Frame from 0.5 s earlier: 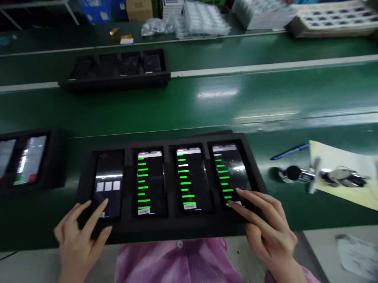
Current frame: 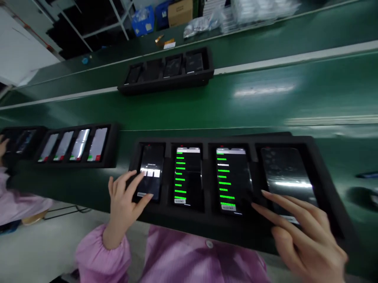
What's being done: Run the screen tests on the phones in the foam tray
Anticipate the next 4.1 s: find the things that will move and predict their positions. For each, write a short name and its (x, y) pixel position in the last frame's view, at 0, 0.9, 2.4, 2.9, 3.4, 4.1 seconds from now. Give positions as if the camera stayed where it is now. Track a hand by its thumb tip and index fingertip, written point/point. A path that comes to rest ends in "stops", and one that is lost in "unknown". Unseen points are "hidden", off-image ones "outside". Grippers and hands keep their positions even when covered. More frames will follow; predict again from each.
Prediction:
left hand: (148, 192)/(144, 176) (140, 204)/(131, 187) (134, 159)/(138, 146) (131, 167)/(141, 157) (130, 143)/(136, 135) (136, 150)/(138, 139)
right hand: (273, 219)/(254, 204) (200, 204)/(197, 189) unknown

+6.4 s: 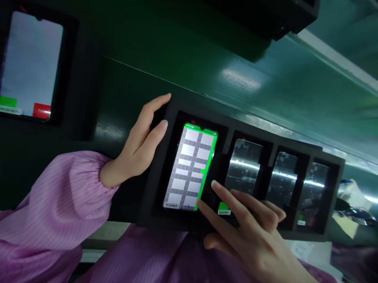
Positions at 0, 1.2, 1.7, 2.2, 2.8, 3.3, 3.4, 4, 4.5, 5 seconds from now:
right hand: (206, 232)/(198, 204) (191, 164)/(184, 147) (183, 185)/(177, 163) (181, 232)/(176, 205) (207, 159)/(199, 139) (191, 170)/(185, 147) (197, 168)/(189, 146) (203, 185)/(197, 162) (194, 193)/(187, 170) (203, 209)/(198, 185)

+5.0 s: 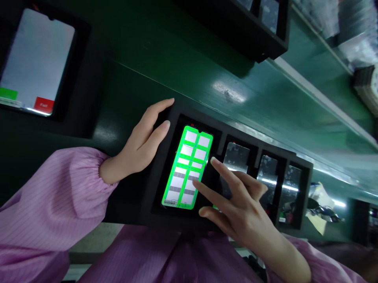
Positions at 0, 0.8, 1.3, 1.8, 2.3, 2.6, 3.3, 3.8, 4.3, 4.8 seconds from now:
left hand: (169, 124)/(177, 100) (167, 123)/(177, 100) (167, 123)/(174, 98) (182, 243)/(227, 245) (187, 176)/(188, 154) (191, 160)/(178, 154) (167, 154)/(162, 130) (177, 161)/(179, 142) (173, 160)/(176, 142) (221, 169)/(229, 157)
right hand: (200, 205)/(195, 183) (190, 216)/(185, 194) (248, 216)/(229, 187) (285, 250)/(271, 221) (341, 217)/(320, 197) (329, 195)/(294, 185) (315, 195)/(297, 180) (309, 194)/(337, 185) (288, 188)/(267, 171) (293, 185)/(273, 173)

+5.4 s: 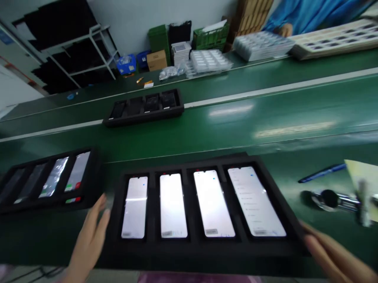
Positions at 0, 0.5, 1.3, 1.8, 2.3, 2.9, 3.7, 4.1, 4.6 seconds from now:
black foam tray of four phones: (192, 208) (228, 135) (267, 120) stops
clear screen protective film: hidden (249, 205) (249, 205) (249, 205) (260, 251) (239, 220) (244, 182) (253, 166) (245, 179)
left hand: (111, 210)/(110, 196) (166, 130)/(170, 135) (195, 182)/(193, 180) (229, 223)/(223, 196) (236, 259)/(248, 276) (214, 204)/(226, 210) (187, 182)/(190, 178) (188, 182)/(190, 180) (191, 179)/(190, 176)
right hand: (298, 232)/(288, 217) (319, 124)/(306, 131) (228, 174)/(229, 177) (258, 216)/(251, 220) (318, 282)/outside (283, 246)/(267, 241) (258, 176)/(256, 176) (268, 163)/(270, 162) (261, 179)/(262, 179)

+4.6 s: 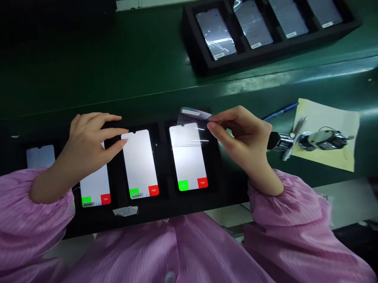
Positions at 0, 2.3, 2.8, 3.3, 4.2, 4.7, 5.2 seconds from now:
clear screen protective film: (193, 127) (187, 154) stops
clear screen protective film: (140, 164) (140, 164) (116, 191) (149, 177) (137, 125) (140, 149) (140, 149)
clear screen protective film: (95, 182) (95, 182) (95, 182) (95, 182) (95, 182) (109, 162) (116, 163)
left hand: (121, 135)/(125, 132) (91, 236)/(106, 242) (70, 176)/(83, 178) (78, 159)/(88, 152) (76, 144)/(78, 146) (70, 146)/(76, 149) (70, 149)/(75, 150)

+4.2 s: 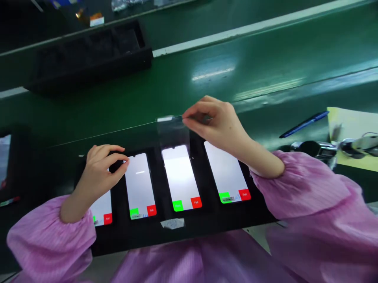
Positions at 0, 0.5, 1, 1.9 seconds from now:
clear screen protective film: (174, 141) (180, 163) stops
clear screen protective film: (141, 186) (155, 174) (160, 173) (167, 168)
right hand: (187, 121)/(183, 123) (160, 204)/(156, 207) (163, 200)/(158, 204) (162, 206)/(164, 204)

